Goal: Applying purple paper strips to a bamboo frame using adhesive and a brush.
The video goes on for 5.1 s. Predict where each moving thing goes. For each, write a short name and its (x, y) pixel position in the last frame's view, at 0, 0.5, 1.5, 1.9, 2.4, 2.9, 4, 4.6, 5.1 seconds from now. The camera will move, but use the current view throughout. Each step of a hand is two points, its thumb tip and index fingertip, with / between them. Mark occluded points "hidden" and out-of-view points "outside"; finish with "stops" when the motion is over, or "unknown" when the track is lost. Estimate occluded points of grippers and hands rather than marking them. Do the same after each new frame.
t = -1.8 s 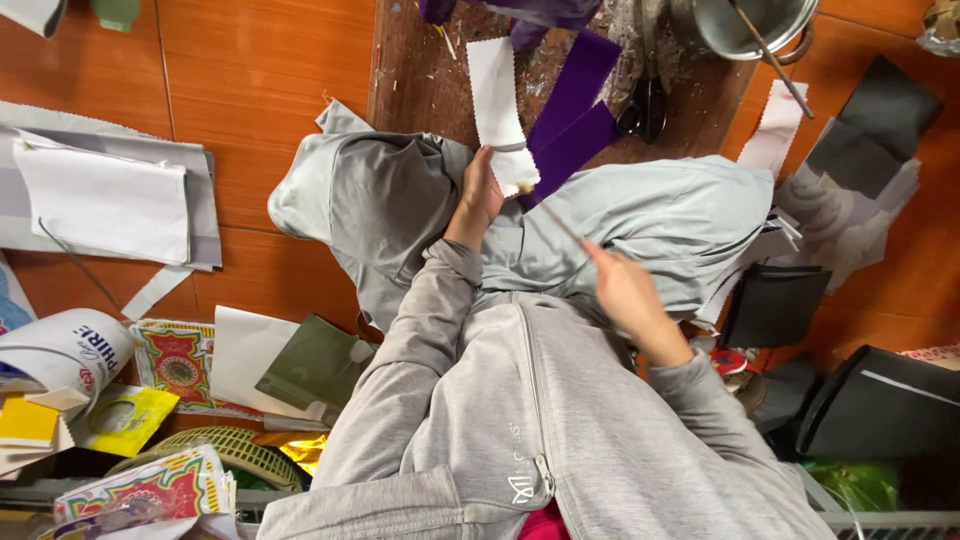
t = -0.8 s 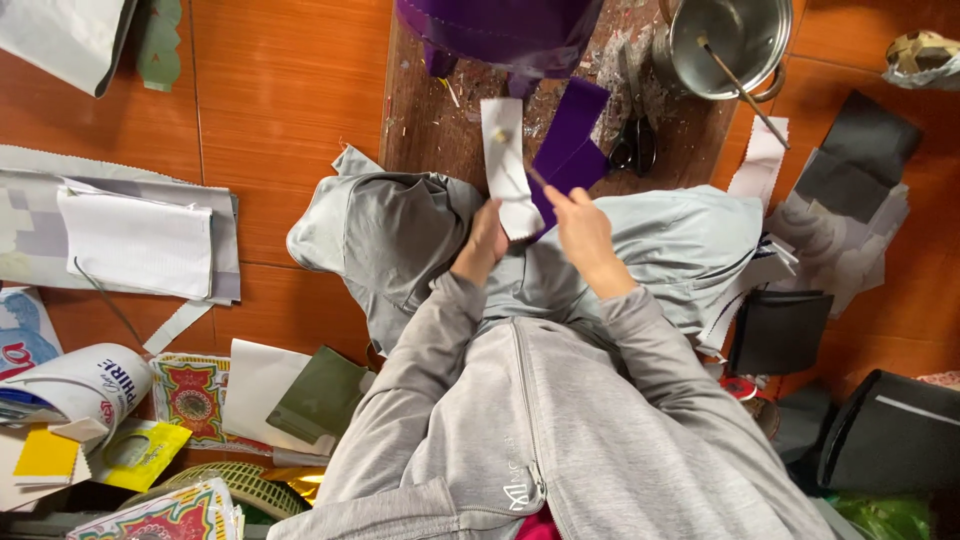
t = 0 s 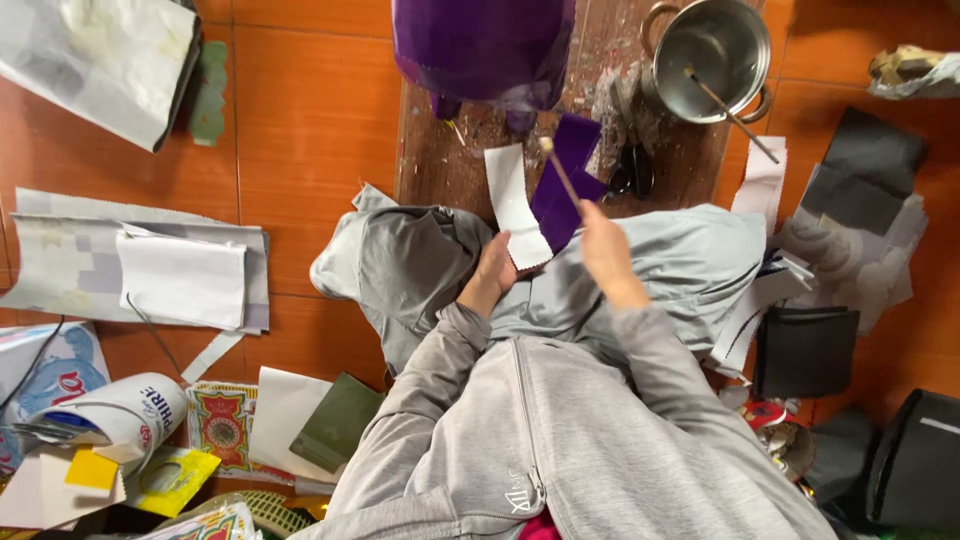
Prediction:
wooden glue brush: (564, 177) hidden hidden (706, 139) stops
purple paper strip with white back: (514, 208) (523, 213) (507, 128) (505, 44) (520, 53) (516, 54) (498, 24) hidden hidden
left hand: (510, 228)/(530, 223) (507, 214)/(527, 215) (360, 125)/(375, 113) outside/(364, 44) outside/(403, 45) (418, 27)/(444, 13) (405, 43)/(435, 23) (532, 233)/(512, 213) (531, 224)/(532, 222)
right hand: (588, 224)/(581, 202) (651, 188)/(654, 164) (662, 129)/(645, 137) (645, 56)/(631, 119) (627, 63)/(625, 110) (605, 66)/(608, 20) (573, 73)/(583, 10) (550, 226)/(554, 207) (566, 234)/(551, 200)

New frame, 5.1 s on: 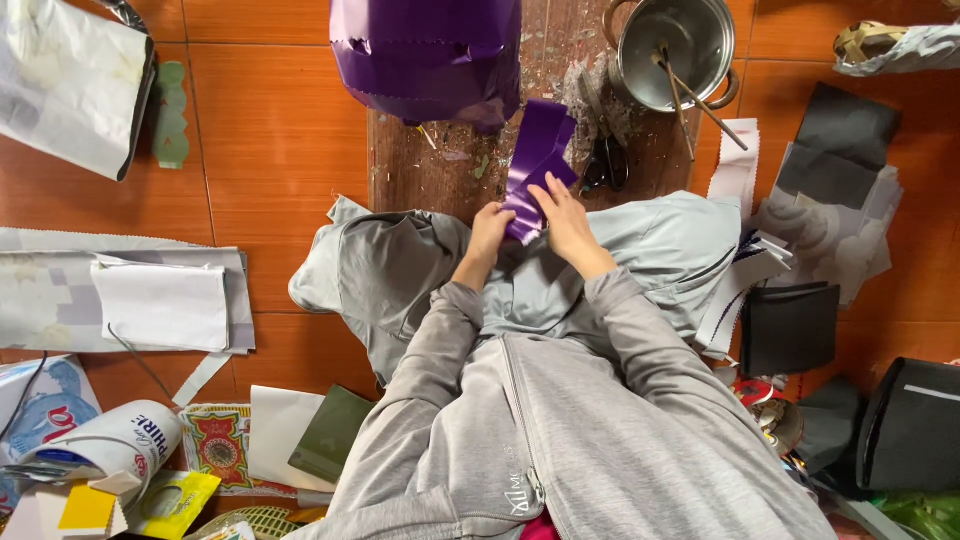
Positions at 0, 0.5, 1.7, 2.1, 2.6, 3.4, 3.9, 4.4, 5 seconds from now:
wooden glue brush: (678, 108) (678, 108) (549, 167) (480, 146) (542, 235) (497, 148) (475, 164) (699, 97) (710, 175)
purple paper strip with white back: hidden (546, 170) (483, 174) (482, 174) (480, 164) (482, 169) (485, 172) (506, 206) (519, 211)
bunch of purple paper strips with white backs: (538, 165) (571, 148) (552, 165) stops
left hand: (514, 210)/(516, 208) (535, 214)/(523, 175) (488, 202)/(495, 196) (494, 210)/(496, 204) (482, 199)/(498, 190) (481, 204)/(498, 197) (485, 207)/(500, 198) (480, 203)/(494, 197) (503, 219)/(503, 211)
right hand: (551, 219)/(532, 185) (564, 155)/(560, 157) (591, 206)/(577, 205) (525, 183)/(505, 164) (584, 265)/(574, 255) (525, 194)/(509, 165) (511, 204)/(503, 184) (680, 148)/(694, 110) (524, 217)/(514, 201)

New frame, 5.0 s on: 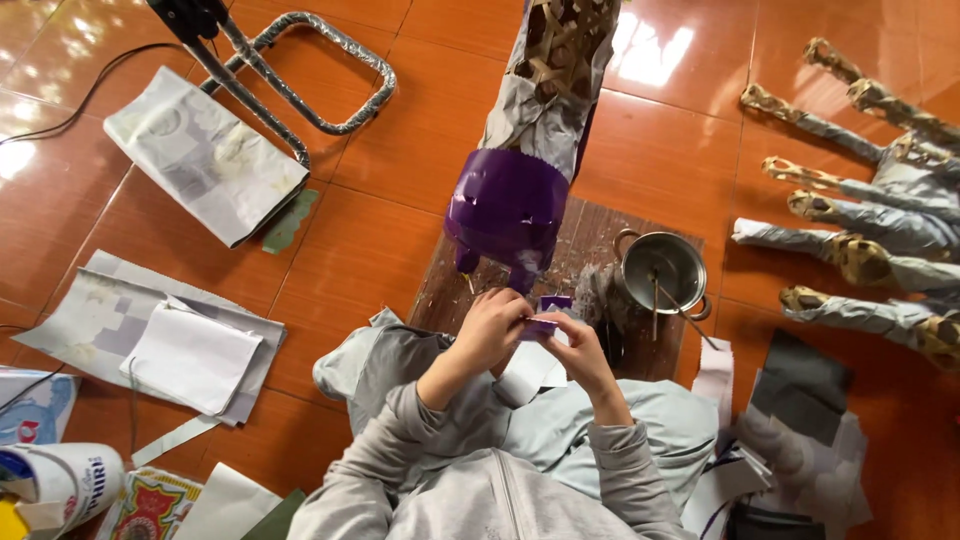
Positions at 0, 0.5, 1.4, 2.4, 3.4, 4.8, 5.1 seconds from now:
wooden glue brush: (655, 307) (655, 307) (655, 307) (655, 307) (633, 303) (556, 347) (563, 320)
purple paper strip with white back: (537, 326) (535, 186) (534, 177) (535, 176) hidden hidden hidden
purple paper strip with white back: hidden hidden hidden hidden (544, 350) (532, 326) (528, 333)
left hand: (526, 323)/(528, 316) (446, 156)/(452, 150) (483, 167)/(479, 184) (473, 192)/(487, 179) (519, 374)/(510, 359) (499, 352)/(505, 339) (500, 359)/(503, 344)
right hand: (538, 337)/(533, 323) (630, 215)/(626, 215) (583, 201)/(581, 203) (586, 219)/(585, 183) (630, 342)/(631, 332) (581, 384)/(572, 366) (582, 372)/(576, 345)

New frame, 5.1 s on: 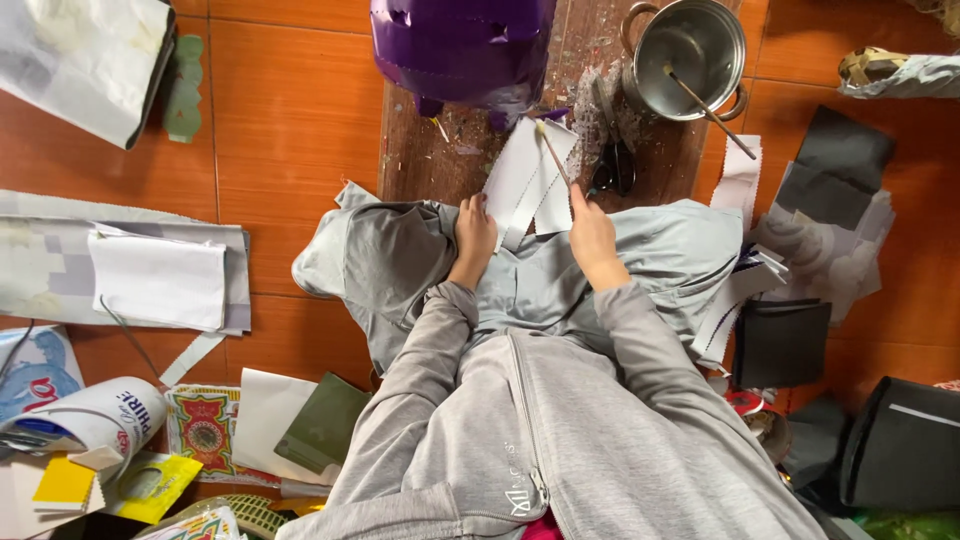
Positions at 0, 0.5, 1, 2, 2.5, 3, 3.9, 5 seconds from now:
wooden glue brush: (555, 158) (547, 245) (585, 247) (721, 113) (721, 113) (721, 113) (721, 113) (724, 64)
purple paper strip with white back: (513, 175) (524, 177) (525, 169) (555, 176) (542, 142) outside outside hidden
left hand: (485, 212)/(485, 194) (511, 198)/(521, 198) (510, 181)/(529, 175) (528, 170)/(547, 174) (432, 175)/(425, 149) outside outside (493, 186)/(471, 175)
right hand: (582, 216)/(573, 185) (576, 294)/(570, 271) (606, 298)/(598, 278) (575, 212)/(570, 204) (701, 96)/(700, 86) outside outside (701, 118)/(703, 90)

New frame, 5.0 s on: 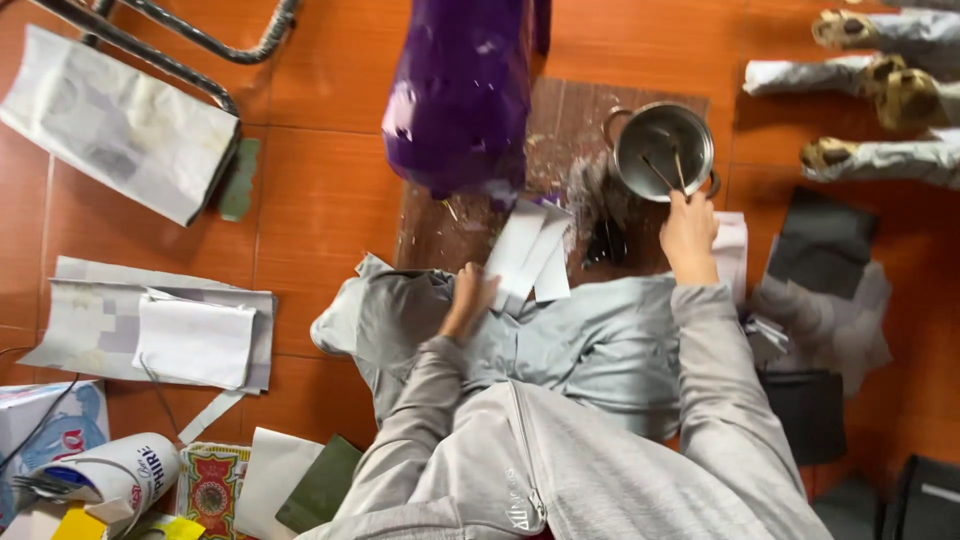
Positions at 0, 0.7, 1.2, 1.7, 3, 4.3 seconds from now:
wooden glue brush: (679, 174) (591, 214) (538, 264) (526, 336) (646, 180) hidden
purple paper strip with white back: (513, 252) (516, 253) (522, 259) (525, 260) (529, 257) outside
left hand: (500, 273)/(480, 265) (502, 282)/(511, 276) (507, 290)/(515, 286) (504, 289)/(519, 288) (505, 288)/(500, 287) outside
right hand: (673, 215)/(672, 194) (625, 258)/(618, 244) (565, 296)/(561, 292) (566, 382)/(554, 362) (654, 227)/(655, 205) (612, 22)/outside

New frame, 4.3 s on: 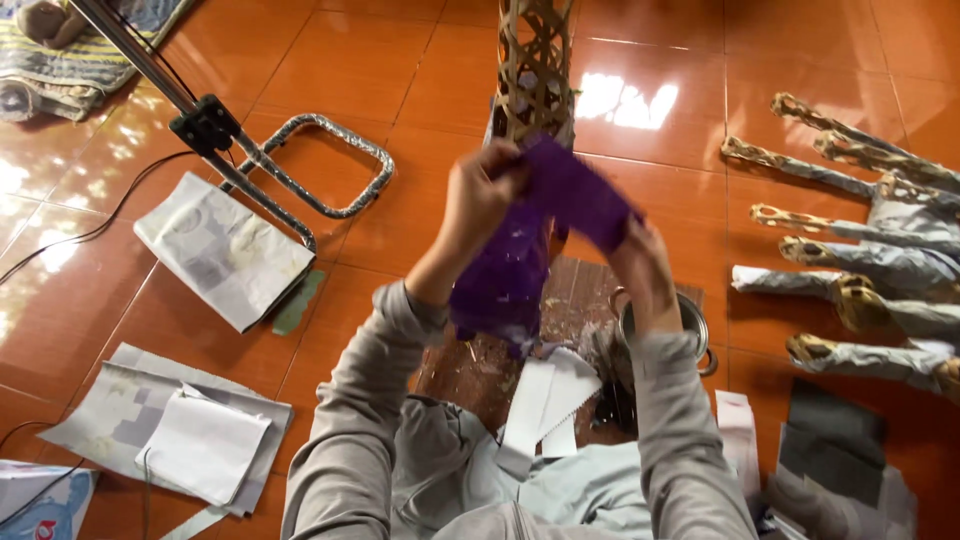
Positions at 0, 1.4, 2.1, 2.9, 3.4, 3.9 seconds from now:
wooden glue brush: hidden (662, 325) (662, 325) (624, 299) (537, 335) (551, 406)
purple paper strip with white back: (573, 191) (523, 171) (521, 184) hidden hidden hidden
left hand: (526, 169)/(529, 167) (474, 168)/(476, 150) (424, 215)/(440, 215) (516, 387)/(506, 374) (519, 404)/(528, 403) (515, 398)/(529, 403)
right hand: (628, 214)/(607, 194) (576, 167)/(580, 153) (590, 260)/(603, 238) (637, 353)/(636, 340) (568, 383)/(559, 366) (583, 475)/(573, 455)

